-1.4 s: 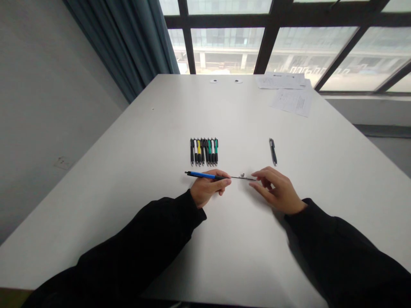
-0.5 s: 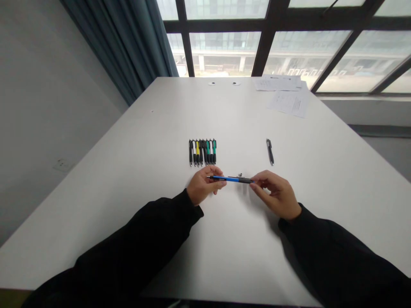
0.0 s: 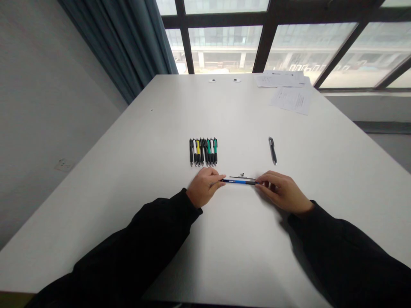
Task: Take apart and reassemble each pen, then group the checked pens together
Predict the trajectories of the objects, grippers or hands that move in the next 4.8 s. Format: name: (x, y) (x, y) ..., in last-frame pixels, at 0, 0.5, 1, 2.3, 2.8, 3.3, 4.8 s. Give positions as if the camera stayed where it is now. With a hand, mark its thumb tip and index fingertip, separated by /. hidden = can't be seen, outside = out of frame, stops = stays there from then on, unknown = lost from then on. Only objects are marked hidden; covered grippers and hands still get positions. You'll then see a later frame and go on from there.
blue pen with black grip: (239, 181) (239, 179) (240, 178) (239, 180) (239, 179) (239, 179) (231, 209)
left hand: (224, 183)/(227, 178) (220, 179)/(222, 178) (219, 179)/(220, 177) (218, 180)/(219, 178) (219, 179)/(220, 179) (219, 179)/(220, 179) (242, 200)/(249, 213)
right hand: (258, 187)/(256, 185) (258, 184)/(257, 183) (259, 183)/(257, 180) (259, 184)/(257, 182) (260, 182)/(258, 182) (260, 182)/(258, 182) (252, 194)/(250, 194)

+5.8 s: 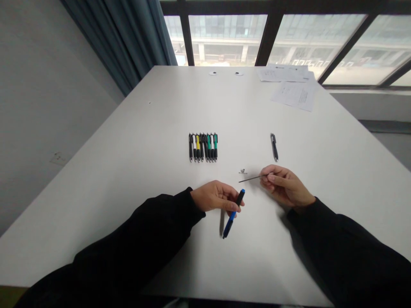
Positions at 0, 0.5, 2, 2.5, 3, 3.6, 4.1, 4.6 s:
blue pen with black grip: (234, 213) (234, 216) (235, 210) (235, 205) (235, 207) (236, 202) (234, 210) (232, 211)
small pen spring: (243, 174) (243, 174) (243, 174) (243, 174) (243, 174) (245, 173) (254, 180) (254, 186)
left hand: (240, 212)/(243, 206) (241, 219)/(246, 212) (246, 212)/(245, 205) (246, 206)/(241, 199) (246, 207)/(242, 201) (240, 198)/(243, 193) (243, 209)/(245, 196) (242, 211)/(247, 200)
right hand: (268, 177)/(264, 175) (269, 170)/(268, 174) (251, 187)/(250, 189) (250, 184)/(251, 186) (249, 185)/(250, 189) (246, 176)/(244, 176) (257, 183)/(258, 182) (258, 183)/(257, 182)

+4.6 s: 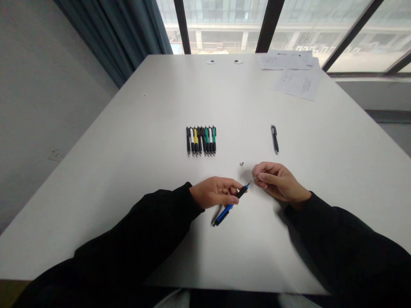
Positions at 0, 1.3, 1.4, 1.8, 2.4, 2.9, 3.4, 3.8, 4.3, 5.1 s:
silver pen tip cone: (241, 163) (251, 168) (252, 173) (250, 178) (250, 180) (249, 182) (249, 183) (249, 181) hidden hidden
right hand: (257, 176)/(257, 175) (251, 170)/(247, 167) (255, 174)/(251, 170) (252, 180)/(249, 176) (251, 182)/(247, 178) (248, 186)/(248, 186) (252, 179)/(245, 181) (250, 178)/(245, 179) (244, 179)/(255, 188) (241, 179)/(253, 186)

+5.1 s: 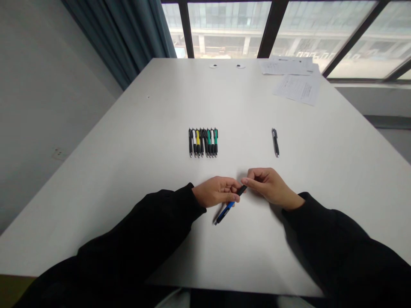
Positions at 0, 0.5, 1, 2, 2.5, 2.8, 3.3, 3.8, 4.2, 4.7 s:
blue pen with black grip: (231, 204) (237, 171) (248, 184) (248, 186) (232, 164) (266, 142) (284, 144) (280, 144) stops
left hand: (244, 201)/(243, 194) (233, 174)/(226, 169) (245, 200)/(247, 194) (245, 204)/(243, 199) (242, 181)/(235, 177) (240, 181)/(236, 177) (241, 181)/(237, 181) stops
right hand: (242, 181)/(253, 188) (252, 176)/(248, 173) (261, 157)/(251, 166) (258, 159)/(245, 172) (233, 191)/(238, 197) (268, 160)/(270, 169) (287, 157)/(291, 163) (282, 157)/(289, 163) (282, 157)/(286, 158) (282, 158)/(286, 157)

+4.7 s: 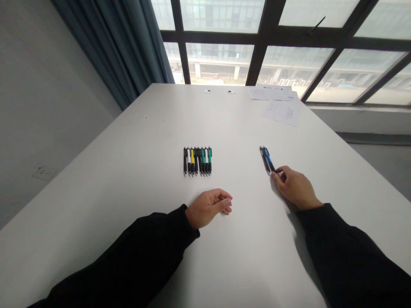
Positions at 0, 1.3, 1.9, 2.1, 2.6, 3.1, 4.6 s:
green pen with black grip: (210, 160) (210, 160) (210, 160) (210, 160) (218, 162) (225, 160) (229, 180)
left hand: (233, 201)/(231, 201) (234, 201)/(232, 202) (238, 211)/(234, 208) (231, 230)/(235, 228) (231, 228)/(235, 226) (234, 226)/(235, 223) (210, 182)/(209, 181)
right hand: (273, 174)/(277, 173) (265, 158)/(273, 160) (246, 161)/(252, 159) (217, 175)/(216, 165) (213, 177)/(215, 168) (224, 170)/(229, 171) (250, 182)/(249, 180)

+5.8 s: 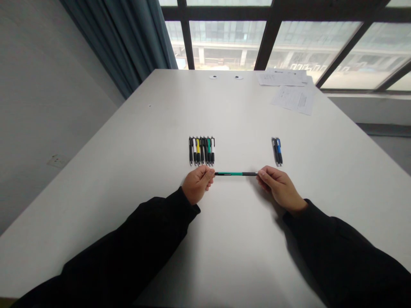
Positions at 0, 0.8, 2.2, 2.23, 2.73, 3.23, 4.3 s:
green pen with black grip: (236, 174) (236, 175) (233, 201) (231, 196) (216, 195) (212, 191) (213, 189)
left hand: (216, 169)/(213, 178) (215, 166)/(211, 182) (238, 195)/(243, 199) (237, 192)/(242, 196) (236, 193)/(230, 203) (232, 187)/(224, 205) (233, 187)/(233, 204)
right hand: (259, 171)/(261, 182) (258, 170)/(261, 186) (248, 175)/(247, 183) (248, 173)/(248, 182) (243, 185)/(245, 205) (237, 192)/(242, 207) (238, 194)/(238, 198)

